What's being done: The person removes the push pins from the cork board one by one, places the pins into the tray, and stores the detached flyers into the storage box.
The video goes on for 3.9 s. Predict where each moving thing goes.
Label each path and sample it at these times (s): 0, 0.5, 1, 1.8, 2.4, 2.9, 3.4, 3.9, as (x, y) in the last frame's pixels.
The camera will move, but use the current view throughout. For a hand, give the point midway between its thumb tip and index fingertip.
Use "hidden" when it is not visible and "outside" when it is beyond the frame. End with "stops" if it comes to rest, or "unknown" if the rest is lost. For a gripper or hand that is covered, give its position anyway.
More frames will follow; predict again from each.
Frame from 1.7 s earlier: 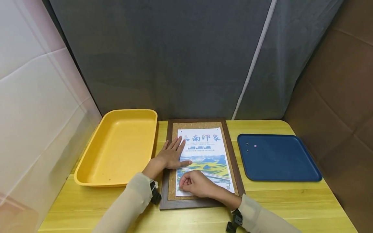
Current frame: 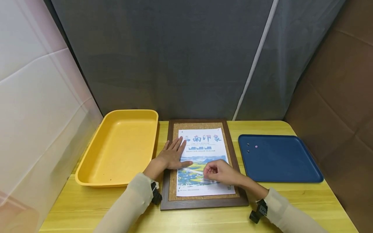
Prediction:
small pale push pin: hidden hidden (220, 167) (230, 160) (241, 155) (246, 152) (250, 152) (254, 152)
right hand: (197, 176) (204, 172) (212, 166) (223, 160) (232, 155) (238, 152) (243, 152) (246, 152)

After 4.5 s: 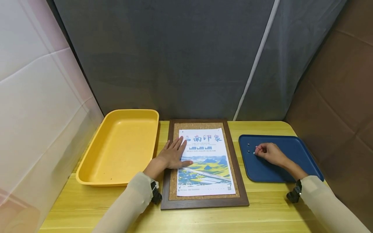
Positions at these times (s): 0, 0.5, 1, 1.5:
right hand: (247, 153) (244, 148) (233, 144) (222, 146)

